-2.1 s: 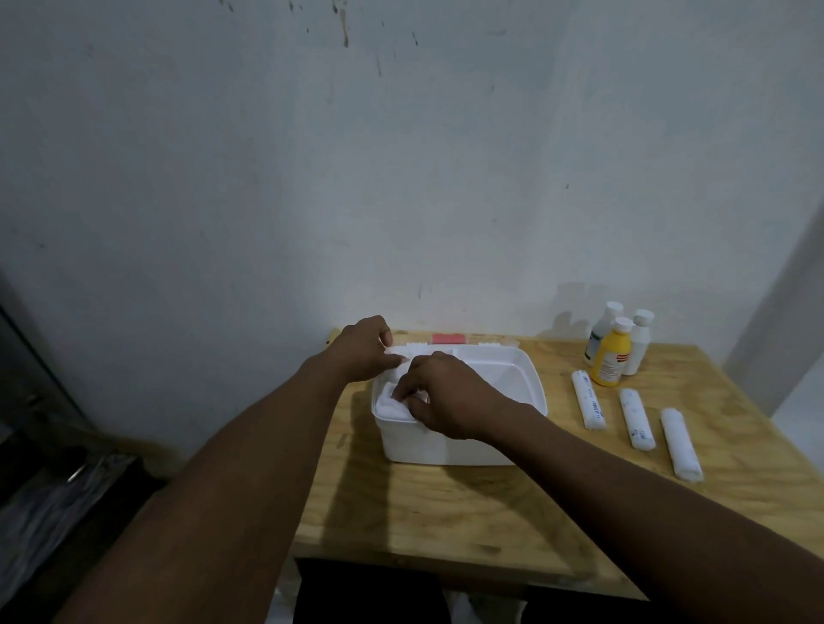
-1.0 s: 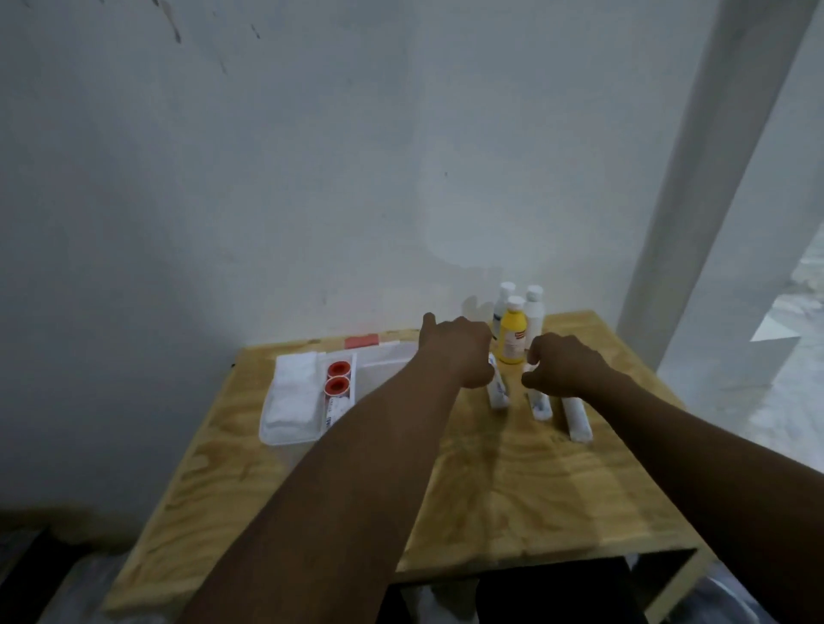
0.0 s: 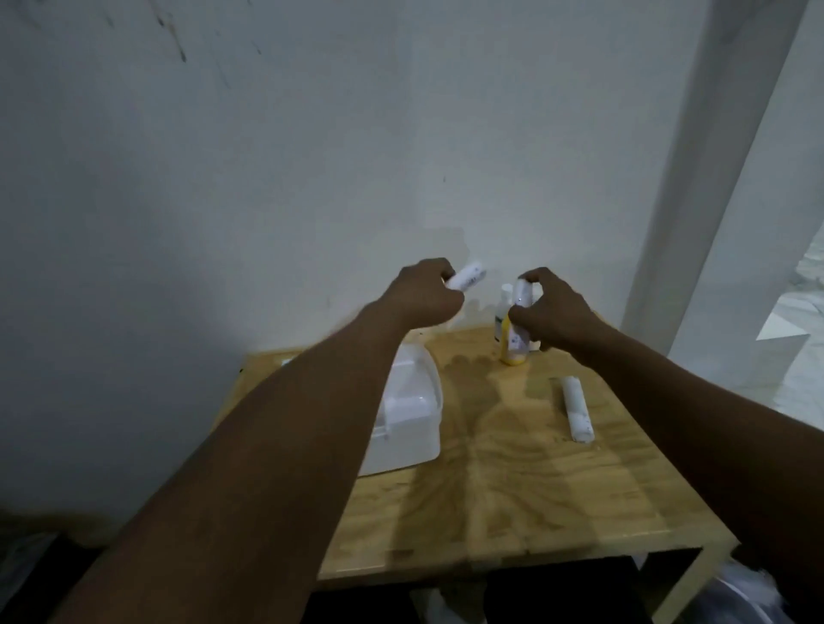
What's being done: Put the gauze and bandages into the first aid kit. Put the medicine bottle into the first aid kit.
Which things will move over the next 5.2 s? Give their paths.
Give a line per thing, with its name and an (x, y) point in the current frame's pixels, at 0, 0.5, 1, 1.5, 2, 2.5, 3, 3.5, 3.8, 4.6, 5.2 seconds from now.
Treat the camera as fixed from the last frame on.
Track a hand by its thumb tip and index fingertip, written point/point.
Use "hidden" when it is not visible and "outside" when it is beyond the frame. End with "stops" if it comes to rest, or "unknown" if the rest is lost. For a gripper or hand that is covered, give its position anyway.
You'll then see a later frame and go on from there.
wrapped bandage roll: (463, 278) (355, 350) (383, 403) (374, 413) (361, 421) stops
wrapped bandage roll: (523, 306) (398, 355) (400, 394) (396, 400) (385, 415) stops
left hand: (459, 295)/(456, 287) (361, 360)/(358, 344) (377, 402)/(374, 384) (374, 410)/(373, 395) (369, 412)/(370, 404) (373, 406)/(374, 403) (361, 411)/(369, 405) (362, 409)/(379, 405) (361, 399)/(375, 398) (450, 330)/(454, 313) (518, 337)/(519, 302)
right hand: (513, 311)/(517, 282) (394, 358)/(391, 315) (397, 407)/(396, 373) (396, 409)/(389, 386) (405, 401)/(383, 393) (408, 399)/(388, 390) (386, 409)/(384, 386) (390, 395)/(387, 386) (387, 393)/(387, 385) (489, 338)/(486, 339) (550, 389)/(559, 373)

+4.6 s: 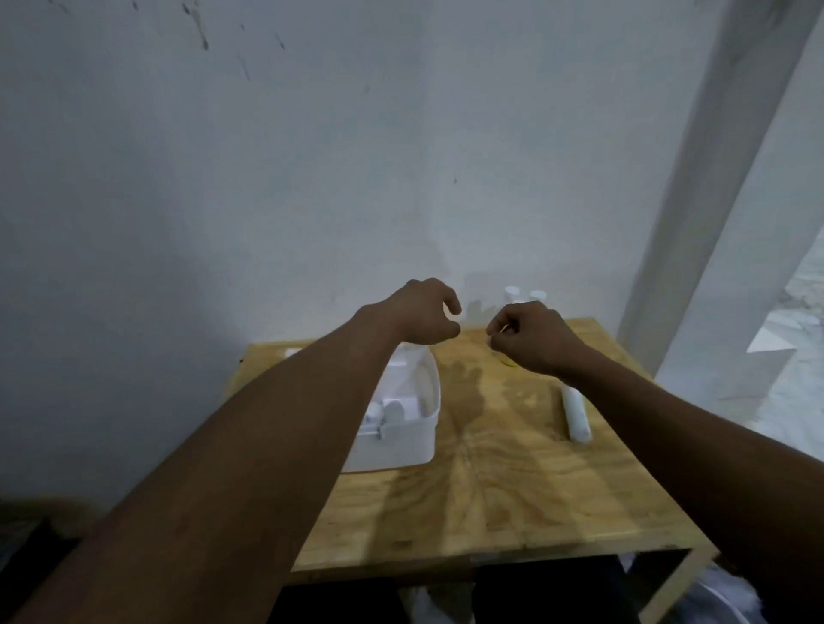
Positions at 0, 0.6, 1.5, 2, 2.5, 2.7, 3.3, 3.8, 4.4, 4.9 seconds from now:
wrapped bandage roll: (575, 413) (578, 416) (505, 360) (409, 386) (403, 413) (405, 412) (413, 410) stops
yellow medicine bottle: (517, 335) (521, 334) (455, 320) (384, 357) (379, 394) stops
white bottle with dark label: (511, 296) (511, 296) (511, 296) (511, 296) (511, 296) (511, 296) (511, 296) (511, 296) (510, 312) (463, 297)
plain white medicine bottle: (537, 297) (537, 297) (537, 297) (537, 297) (537, 297) (537, 297) (537, 297) (537, 297) (536, 307) (507, 302)
left hand: (455, 328)/(458, 311) (520, 338)/(521, 304) (454, 287)/(450, 284) (384, 315)/(382, 313) (386, 375)/(382, 372) (386, 387)/(380, 382) (397, 360)/(380, 368) (459, 315)/(460, 290) (510, 305)/(509, 291) (464, 279)/(453, 264)
right hand: (493, 337)/(490, 338) (548, 390)/(557, 376) (497, 336)/(505, 326) (401, 382)/(404, 363) (407, 406)/(407, 407) (411, 399)/(406, 402) (418, 380)/(413, 385) (511, 300)/(513, 286) (532, 305)/(533, 297) (504, 284)/(507, 280)

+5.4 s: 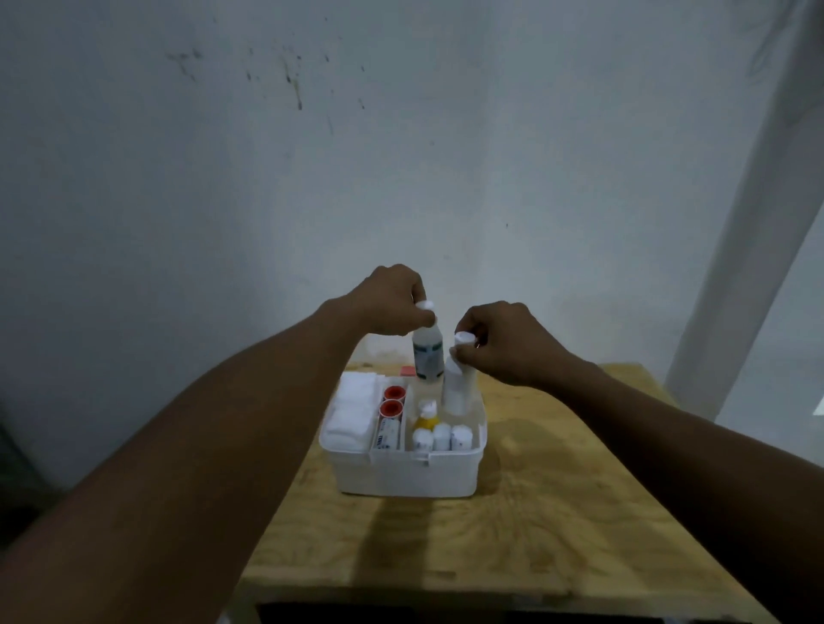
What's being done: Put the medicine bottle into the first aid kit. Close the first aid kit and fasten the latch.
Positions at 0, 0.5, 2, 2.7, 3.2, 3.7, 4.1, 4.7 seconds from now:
white first aid kit with clear lid: (404, 440) (404, 440) (411, 439) (408, 434) (407, 435) (404, 443) (416, 424) (418, 422)
white bottle with dark label: (427, 345) (440, 398) (441, 400) (441, 400) hidden hidden hidden hidden
plain white medicine bottle: (460, 374) (458, 415) (458, 421) (458, 421) (458, 421) hidden hidden hidden
left hand: (431, 318)/(420, 309) (439, 390)/(428, 375) (368, 334)/(348, 358) (338, 344)/(350, 348) (331, 383)/(334, 383) (383, 374)/(373, 360) (385, 362)/(378, 347) (390, 363)/(383, 346)
right hand: (456, 348)/(460, 339) (452, 413)/(451, 405) (468, 377)/(471, 377) (476, 347)/(468, 346) (472, 362)/(462, 368) (399, 398)/(408, 379) (412, 380)/(420, 364) (415, 387)/(425, 370)

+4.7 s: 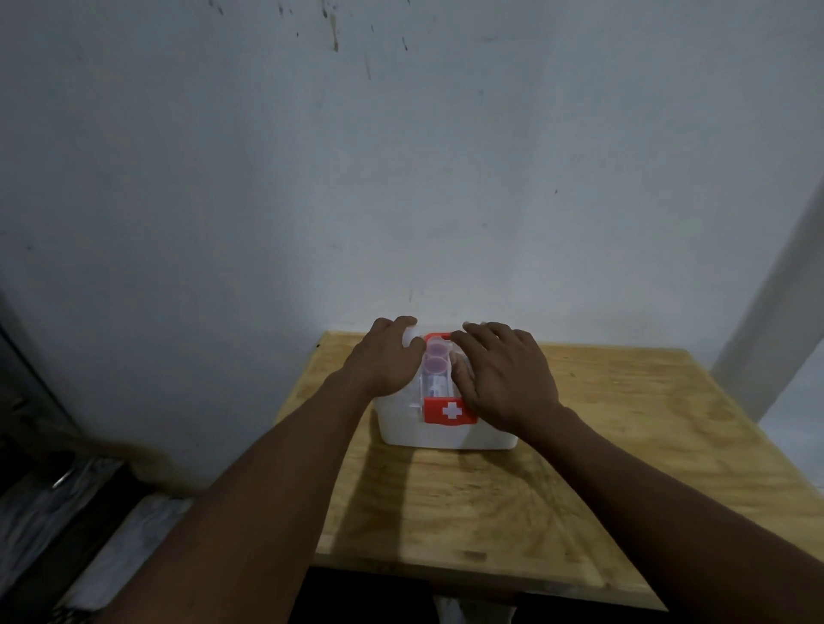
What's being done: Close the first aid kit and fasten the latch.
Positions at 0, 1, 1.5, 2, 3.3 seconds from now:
white first aid kit with clear lid: (447, 398) (448, 393) (447, 394) (448, 392) (533, 341)
left hand: (422, 334)/(414, 316) (418, 334)/(400, 336) (420, 334)/(394, 323) (424, 331)/(399, 327) (491, 297)/(464, 311)
right hand: (450, 361)/(459, 344) (502, 335)/(519, 322) (445, 385)/(473, 335) (453, 418)/(471, 334) (565, 298)/(597, 295)

